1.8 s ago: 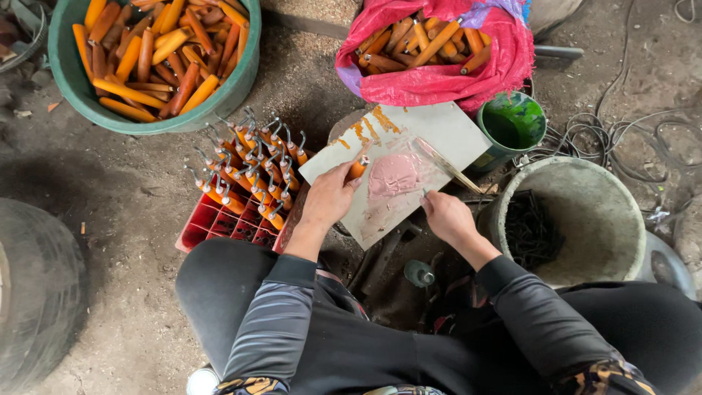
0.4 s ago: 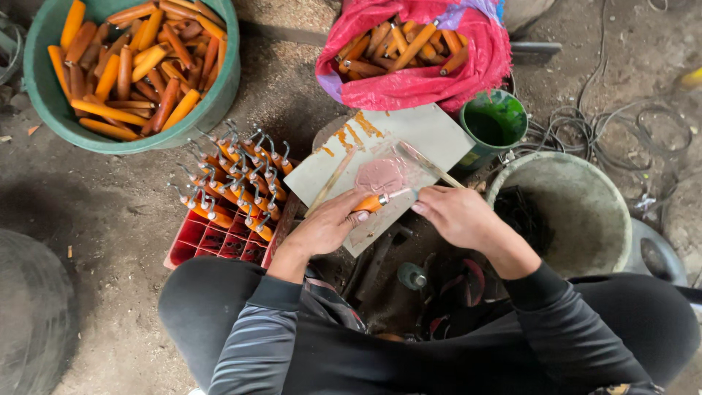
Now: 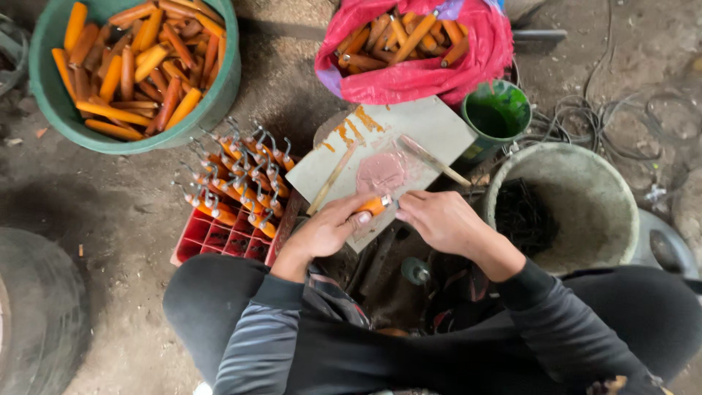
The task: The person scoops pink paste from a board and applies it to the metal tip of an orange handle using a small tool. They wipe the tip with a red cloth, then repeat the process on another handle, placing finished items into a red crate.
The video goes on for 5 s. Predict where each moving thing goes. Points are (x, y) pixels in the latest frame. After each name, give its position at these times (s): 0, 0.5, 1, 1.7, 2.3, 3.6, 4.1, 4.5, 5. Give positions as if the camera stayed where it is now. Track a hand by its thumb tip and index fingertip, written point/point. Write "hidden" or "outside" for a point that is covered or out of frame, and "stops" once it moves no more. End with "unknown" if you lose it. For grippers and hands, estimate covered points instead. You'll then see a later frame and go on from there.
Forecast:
orange wooden handle: (370, 208) (364, 219) (360, 224) (357, 236) (352, 238) (345, 196) (333, 172) (326, 188) (330, 184)
metal hook blade: (395, 201) (395, 210) (393, 218) (397, 220) (398, 220) (395, 189) (391, 194) (411, 185) (398, 195)
left hand: (370, 222)/(377, 199) (365, 222)/(375, 205) (371, 233)/(375, 219) (367, 217)/(377, 235) (363, 214)/(377, 234) (360, 210)/(360, 187) (343, 180)/(341, 166) (329, 170)/(328, 158) (338, 177)/(335, 163)
right hand: (398, 220)/(408, 214) (409, 226)/(413, 217) (407, 228)/(415, 222) (412, 229)/(419, 224) (413, 227)/(423, 221) (411, 206)/(412, 226) (414, 206)/(416, 219) (420, 192)/(421, 208) (411, 199)/(411, 214)

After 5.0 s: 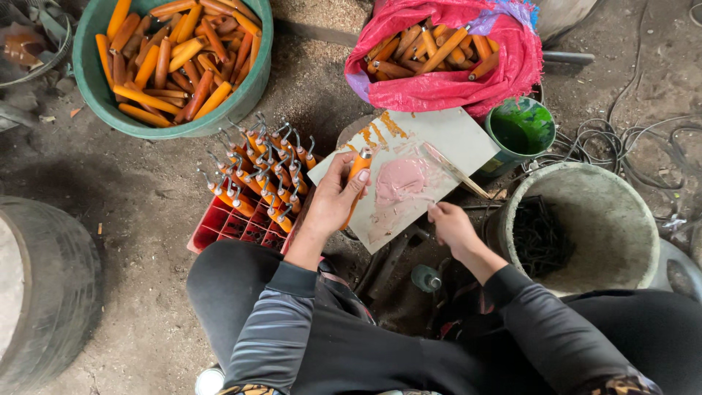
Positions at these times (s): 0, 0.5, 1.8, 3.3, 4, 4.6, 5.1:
orange wooden handle: (356, 181) (362, 173) (386, 205) (388, 236) (388, 214) (405, 205) (382, 231)
metal hook blade: (419, 199) (439, 175) (435, 195) (429, 223) (403, 157) (392, 137) (370, 156)
left hand: (366, 174)/(363, 160) (358, 183)/(366, 164) (383, 216)/(392, 193) (399, 225)/(406, 232) (394, 193)/(405, 186) (400, 187)/(378, 141) (396, 198)/(381, 169)
right hand: (431, 204)/(430, 219) (455, 185)/(458, 205) (453, 212)/(464, 213) (443, 234)/(454, 228) (435, 200)/(441, 171) (392, 208)/(395, 207) (395, 211)/(369, 218)

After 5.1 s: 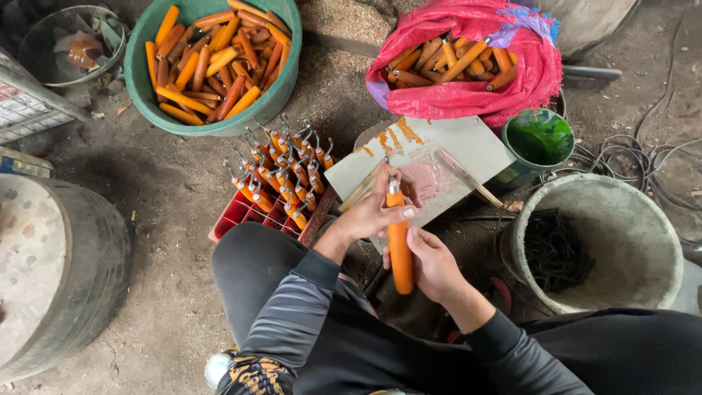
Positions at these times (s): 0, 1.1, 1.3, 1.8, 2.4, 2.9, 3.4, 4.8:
orange wooden handle: (399, 241) (399, 236) (403, 236) (399, 231) (404, 221) (406, 221) (407, 220) (396, 210)
metal hook blade: (389, 168) (388, 167) (391, 166) (386, 163) (395, 156) (397, 160) (398, 161) (401, 181)
left hand: (414, 209)/(400, 181) (420, 213)/(398, 183) (425, 213)/(402, 184) (420, 201)/(399, 181) (395, 181)/(378, 146) (351, 157)/(353, 155) (367, 167)/(368, 167) (409, 215)/(400, 176)
right hand: (413, 222)/(387, 228) (415, 229)/(390, 227) (417, 225)/(392, 235) (415, 219)/(391, 236) (394, 217)/(399, 210) (388, 221)/(394, 221) (389, 220)/(395, 219) (429, 214)/(427, 200)

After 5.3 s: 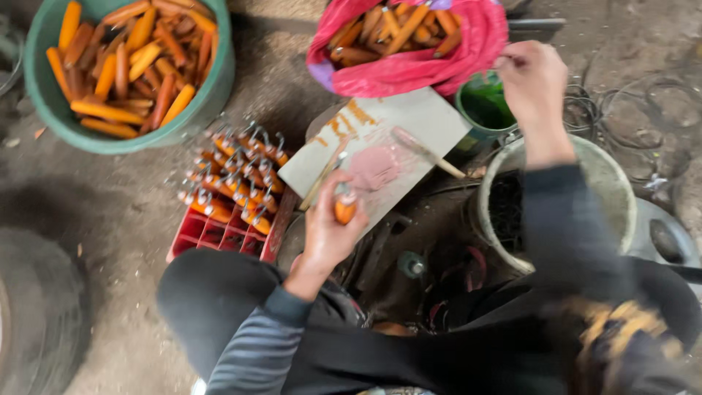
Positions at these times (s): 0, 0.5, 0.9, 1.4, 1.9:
orange wooden handle: (344, 207) (338, 202) (356, 210) (352, 238) (363, 244)
metal hook blade: (342, 176) (335, 170) (361, 176) (358, 208) (365, 213)
left hand: (363, 200)/(348, 174) (359, 199)/(342, 168) (376, 208)/(364, 175) (372, 236)/(361, 208) (389, 244)/(369, 210)
right hand: (503, 70)/(497, 68) (483, 116)/(482, 117) (507, 107)/(533, 100) (440, 210)/(439, 196) (378, 257)/(370, 230)

